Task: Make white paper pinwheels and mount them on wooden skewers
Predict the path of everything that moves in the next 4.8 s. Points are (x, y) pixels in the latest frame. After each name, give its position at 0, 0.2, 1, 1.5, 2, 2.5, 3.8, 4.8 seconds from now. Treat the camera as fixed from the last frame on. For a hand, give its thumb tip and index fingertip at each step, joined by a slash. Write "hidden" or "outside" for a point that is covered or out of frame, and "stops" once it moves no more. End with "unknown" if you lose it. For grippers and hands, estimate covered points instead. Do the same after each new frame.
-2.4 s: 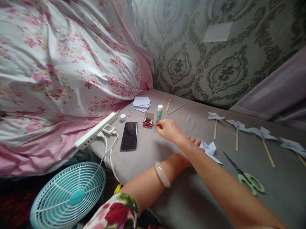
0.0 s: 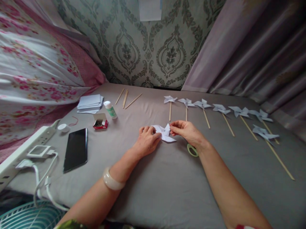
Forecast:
small metal thumbtack: (170, 128) (170, 129) (163, 130) hidden hidden hidden (164, 131) (167, 131)
right hand: (168, 128)/(169, 127) (169, 129)/(168, 128) (165, 132)/(161, 131) (164, 133)/(162, 133) (164, 133)/(161, 133) (164, 134)/(161, 134) (165, 132)/(164, 130) (165, 132)/(166, 131)

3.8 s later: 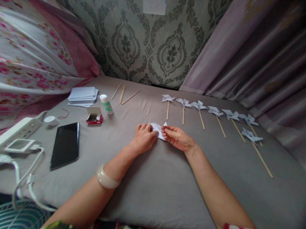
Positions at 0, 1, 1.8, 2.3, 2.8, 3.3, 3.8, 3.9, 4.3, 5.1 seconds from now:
white paper pinwheel: (159, 131) (161, 131) (159, 132) (159, 132) (160, 132) (159, 134) (157, 133) (157, 133) (160, 134) (177, 123)
small metal thumbtack: (162, 129) (165, 130) hidden hidden hidden hidden hidden hidden (173, 133) (192, 134)
left hand: (157, 137)/(157, 135) (157, 136)/(159, 134) (157, 136)/(158, 134) (157, 136)/(158, 134) (157, 136)/(159, 134) (157, 130)/(161, 125) (158, 131)/(160, 127) (158, 131)/(160, 128) (158, 131)/(160, 130) (177, 125)/(173, 123)
right hand: (164, 130)/(162, 128) (163, 131)/(164, 130) (161, 132)/(159, 132) (160, 132)/(159, 133) (159, 132)/(160, 132) (159, 132)/(157, 131) (160, 132)/(158, 131) (160, 132)/(158, 132) (175, 132)/(172, 133) (194, 135)/(189, 134)

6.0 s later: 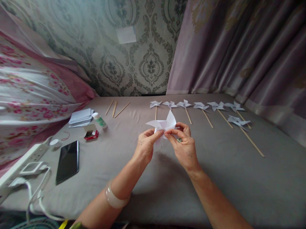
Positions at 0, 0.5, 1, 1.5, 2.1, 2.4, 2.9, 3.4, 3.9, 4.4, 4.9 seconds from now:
white paper pinwheel: (164, 126) (165, 126) (165, 127) (165, 127) (165, 127) (166, 126) (165, 126) (164, 126) (163, 128) (160, 131) (159, 132)
left hand: (164, 131)/(163, 131) (166, 133)/(166, 131) (166, 133)/(166, 131) (167, 133)/(166, 132) (166, 133)/(166, 130) (167, 133)/(166, 130) (167, 134)/(165, 131) (165, 134)/(165, 130) (162, 135)/(162, 131) (161, 136)/(159, 136) (159, 136)/(157, 138)
right hand: (166, 133)/(165, 134) (167, 133)/(166, 133) (167, 132)/(166, 133) (168, 133)/(166, 133) (168, 132)/(167, 133) (168, 132)/(168, 133) (168, 132)/(169, 134) (166, 133)/(168, 134) (163, 133)/(165, 130) (161, 135)/(160, 134) (160, 136)/(159, 135)

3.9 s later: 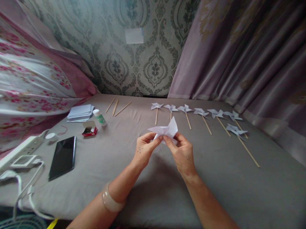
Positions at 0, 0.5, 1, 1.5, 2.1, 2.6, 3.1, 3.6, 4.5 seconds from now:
white paper pinwheel: (164, 131) (162, 133) (160, 134) (162, 135) (162, 136) (167, 134) (178, 130) (185, 130) (177, 131)
wooden skewer: (123, 109) (123, 109) (123, 109) (123, 109) (123, 109) (123, 109) (123, 109) (123, 109) (134, 107)
left hand: (164, 137)/(164, 134) (162, 139)/(160, 139) (160, 139)/(158, 140) (161, 138)/(161, 137) (162, 140)/(161, 140) (153, 131)/(159, 135) (135, 127)/(138, 125) (123, 115)/(123, 111) (133, 111)/(135, 110)
right hand: (164, 136)/(166, 132) (162, 138)/(161, 136) (161, 139)/(160, 137) (161, 139)/(161, 137) (161, 139)/(160, 136) (169, 134)/(168, 133) (178, 132)/(178, 131) (182, 132)/(184, 129) (175, 133)/(176, 131)

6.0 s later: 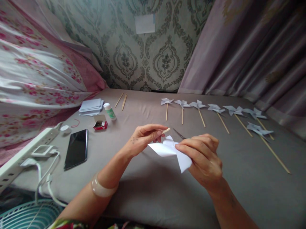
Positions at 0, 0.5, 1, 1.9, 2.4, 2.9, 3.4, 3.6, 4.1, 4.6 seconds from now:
white paper pinwheel: (171, 151) (171, 149) (166, 142) (162, 117) (159, 127) stops
wooden skewer: (160, 135) (133, 137) (119, 136) (129, 133) (128, 127) (125, 126) (123, 125) (123, 125) (122, 124) (130, 114)
left hand: (162, 133)/(166, 128) (153, 124)/(157, 121) (146, 119)/(150, 116) (140, 119)/(139, 114) (147, 121)/(148, 116) (149, 122)/(148, 117) (150, 124)/(149, 118) (151, 123)/(151, 119) (152, 124)/(152, 119) (154, 126)/(155, 122)
right hand: (185, 148)/(175, 147) (186, 148)/(174, 148) (179, 139)/(169, 140) (164, 118)/(165, 117) (162, 126)/(162, 126) (163, 127)/(161, 127) (164, 125)/(160, 126) (165, 124)/(159, 125) (168, 123)/(161, 125) (169, 122)/(160, 124)

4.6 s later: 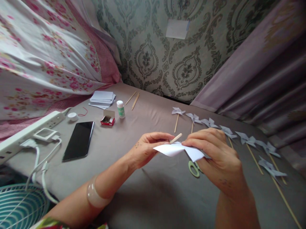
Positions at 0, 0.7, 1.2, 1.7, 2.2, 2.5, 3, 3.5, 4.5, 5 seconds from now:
white paper pinwheel: (180, 150) (181, 148) (182, 148) (182, 148) (182, 148) (182, 148) (180, 145) (179, 136) (182, 146) (181, 149)
wooden skewer: (170, 142) (172, 141) (173, 141) (173, 141) (173, 141) (173, 141) (170, 141) (158, 147) (139, 156) (136, 157)
left hand: (172, 144)/(173, 139) (172, 150)/(174, 139) (173, 152)/(175, 140) (171, 152)/(174, 140) (172, 153)/(175, 141) (172, 151)/(175, 141) (169, 149)/(174, 140) (171, 144)/(172, 138) (181, 154)/(174, 152) (179, 157)/(173, 155)
right hand: (192, 146)/(182, 146) (191, 143)/(184, 143) (190, 143)/(184, 144) (190, 144)/(184, 144) (190, 144)/(184, 144) (189, 144)/(184, 145) (184, 142)/(181, 136) (177, 139)/(176, 137) (181, 149)/(179, 147) (179, 154)/(178, 151)

